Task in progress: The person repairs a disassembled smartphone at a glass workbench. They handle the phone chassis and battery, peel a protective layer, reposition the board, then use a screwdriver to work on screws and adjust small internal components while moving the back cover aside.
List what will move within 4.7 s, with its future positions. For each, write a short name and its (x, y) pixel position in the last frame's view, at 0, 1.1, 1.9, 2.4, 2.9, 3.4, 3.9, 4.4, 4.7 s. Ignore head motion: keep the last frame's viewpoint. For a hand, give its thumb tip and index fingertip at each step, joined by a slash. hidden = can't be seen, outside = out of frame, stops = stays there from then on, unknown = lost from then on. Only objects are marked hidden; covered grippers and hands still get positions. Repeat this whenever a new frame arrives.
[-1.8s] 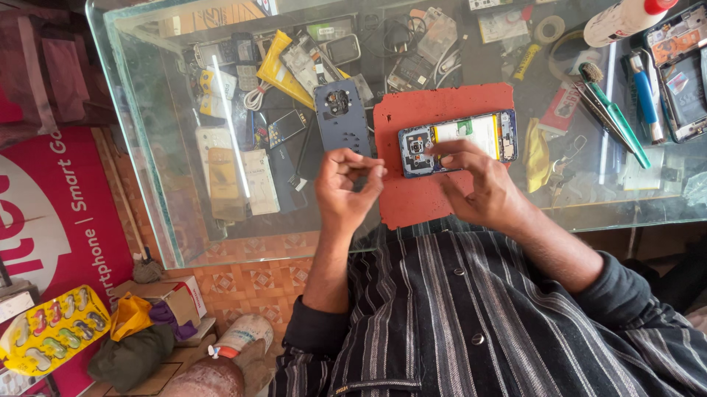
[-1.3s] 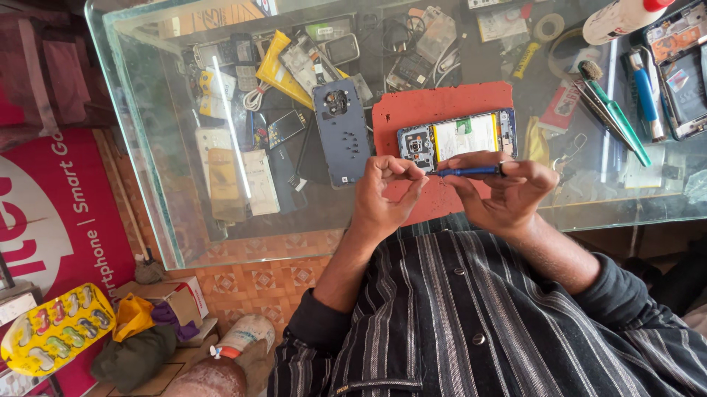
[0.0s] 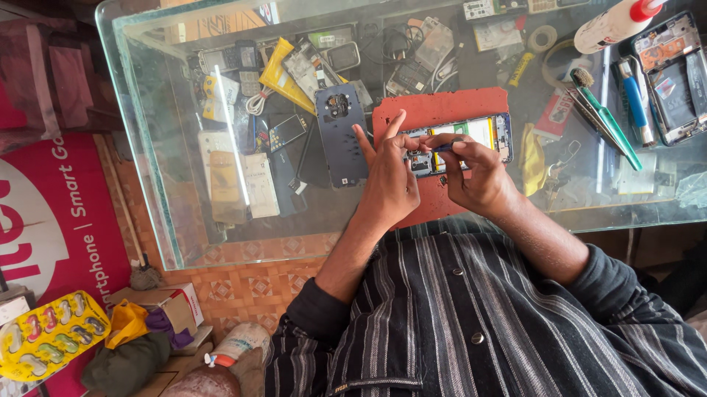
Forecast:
blue precision screwdriver: (444, 147) (436, 145) (438, 143) (456, 159) (453, 162) (447, 159) (439, 129) (432, 122) (430, 124)
left hand: (402, 167)/(411, 140) (338, 129)/(333, 126) (396, 166)/(380, 151) (416, 168)/(392, 152) (419, 167)/(391, 153) (419, 162)/(391, 149) (405, 143)/(403, 116) (395, 142)/(392, 120) (323, 140)/(321, 128)
right hand: (443, 154)/(457, 148) (425, 158)/(449, 136) (432, 151)/(452, 137) (441, 171)/(488, 155) (436, 175)/(482, 159) (438, 167)/(471, 156) (441, 135)/(455, 124) (428, 138)/(446, 113) (425, 135)/(447, 113)

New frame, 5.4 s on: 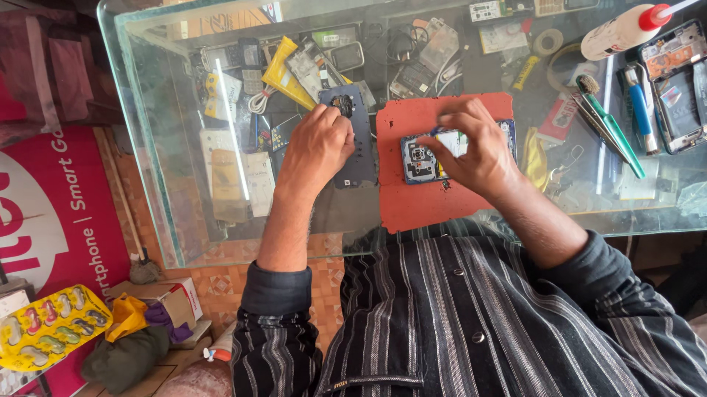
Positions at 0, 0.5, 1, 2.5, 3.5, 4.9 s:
blue precision screwdriver: (437, 130) (441, 123) (461, 163) (416, 147) (412, 148) (438, 181)
left hand: (346, 134)/(344, 134) (377, 155)/(365, 149) (413, 170)/(389, 166) (344, 148)/(344, 137) (350, 147)/(340, 145) (410, 189)/(381, 180)
right hand: (428, 142)/(449, 120) (431, 133)/(458, 112) (437, 172)/(491, 160) (402, 160)/(419, 141) (402, 155)/(419, 138) (428, 191)/(462, 178)

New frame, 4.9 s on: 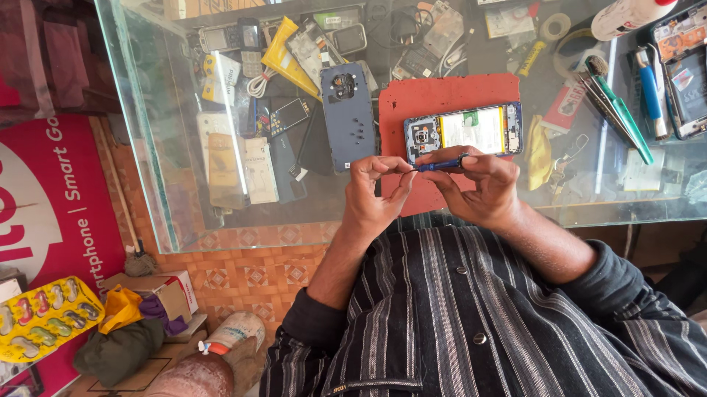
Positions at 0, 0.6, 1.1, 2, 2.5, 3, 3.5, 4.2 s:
blue precision screwdriver: (441, 165) (423, 162) (415, 163) (403, 166) (420, 157) (492, 163) (452, 140) (459, 107)
left hand: (412, 176)/(382, 165) (398, 169)/(393, 159) (364, 152)/(363, 142) (349, 131)/(343, 131) (377, 159)/(356, 151) (443, 168)/(415, 157) (431, 150)/(409, 132) (389, 143)/(405, 107)
right hand: (430, 177)/(466, 161) (424, 171)/(435, 159) (408, 174)/(424, 161) (408, 174)/(416, 160) (413, 167)/(433, 152) (469, 170)/(526, 166) (451, 146)/(473, 140) (449, 117)/(476, 105)

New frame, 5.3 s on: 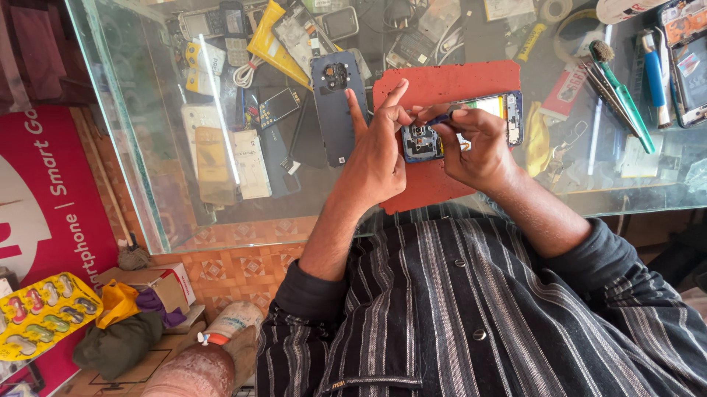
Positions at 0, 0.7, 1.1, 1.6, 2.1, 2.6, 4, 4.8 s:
blue precision screwdriver: (439, 118) (431, 119) (427, 116) (428, 116) (448, 144) (439, 154) (423, 160) (417, 167)
left hand: (389, 151)/(401, 116) (346, 116)/(343, 110) (347, 108)/(341, 106) (359, 135)/(345, 131) (410, 158)/(380, 148) (416, 158)/(386, 145) (421, 161)/(394, 116) (417, 160)/(393, 110)
right hand: (439, 127)/(455, 118) (420, 137)/(445, 112) (422, 123)/(440, 99) (425, 132)/(439, 110) (433, 155)/(482, 140) (428, 168)/(465, 150) (421, 169)/(432, 158) (424, 179)/(431, 167)

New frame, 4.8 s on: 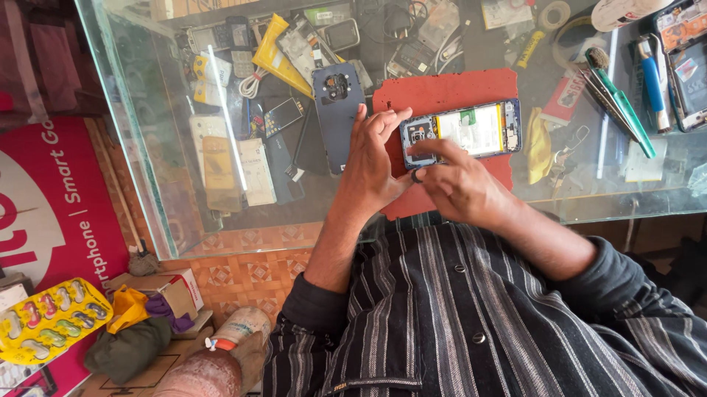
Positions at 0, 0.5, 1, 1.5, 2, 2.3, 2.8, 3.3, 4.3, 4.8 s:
blue precision screwdriver: (418, 173) (426, 165) (499, 139) (569, 143) (580, 151) (576, 148) (573, 155) (532, 192) (397, 99) (390, 97)
opened smartphone with yellow-edged battery: (461, 132) (460, 135) (431, 123) stops
left hand: (419, 167)/(393, 118) (427, 162)/(408, 114) (393, 151)/(368, 95) (345, 118)/(345, 115) (340, 116)/(339, 114) (346, 116)/(342, 117) (353, 117)/(347, 115) (460, 173)/(431, 163) (363, 127)/(365, 92) (356, 134)/(363, 104)
right hand: (426, 186)/(432, 174) (421, 180)/(435, 166) (475, 152)/(533, 136) (544, 150)/(611, 146) (550, 155)/(621, 153) (547, 157)/(616, 150) (546, 161)/(616, 160) (507, 194)/(578, 204) (403, 106)/(413, 90) (397, 106)/(403, 87)

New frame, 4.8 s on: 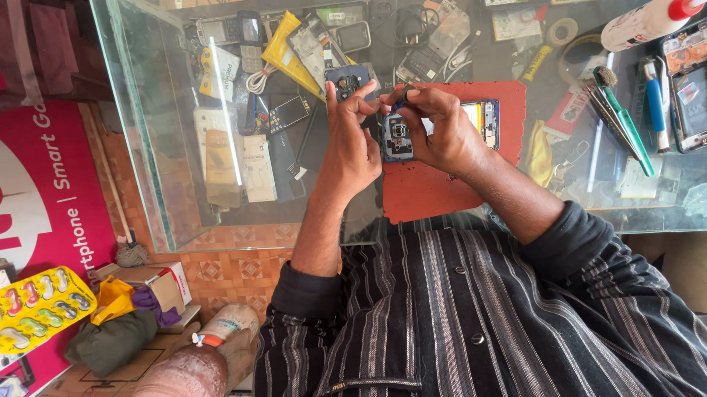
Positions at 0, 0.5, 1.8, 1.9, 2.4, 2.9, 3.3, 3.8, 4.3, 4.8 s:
blue precision screwdriver: (399, 101) (397, 103) (389, 106) (385, 104) (389, 101) (473, 91) (559, 168) (530, 194) (510, 194) (512, 148)
left hand: (361, 136)/(371, 107) (362, 135)/(370, 103) (366, 126)/(360, 125) (365, 125)/(360, 123) (364, 123)/(359, 121) (358, 124)/(354, 122) (427, 163)/(410, 156) (476, 182)/(457, 169) (474, 183)/(461, 175) (471, 154)/(482, 143)
right hand: (405, 111)/(414, 93) (404, 112)/(413, 95) (380, 123)/(392, 96) (388, 110)/(386, 88) (391, 116)/(398, 87) (451, 105)/(510, 77) (525, 164)/(607, 167) (505, 190)/(571, 205) (490, 194)/(543, 203) (507, 156)/(540, 151)

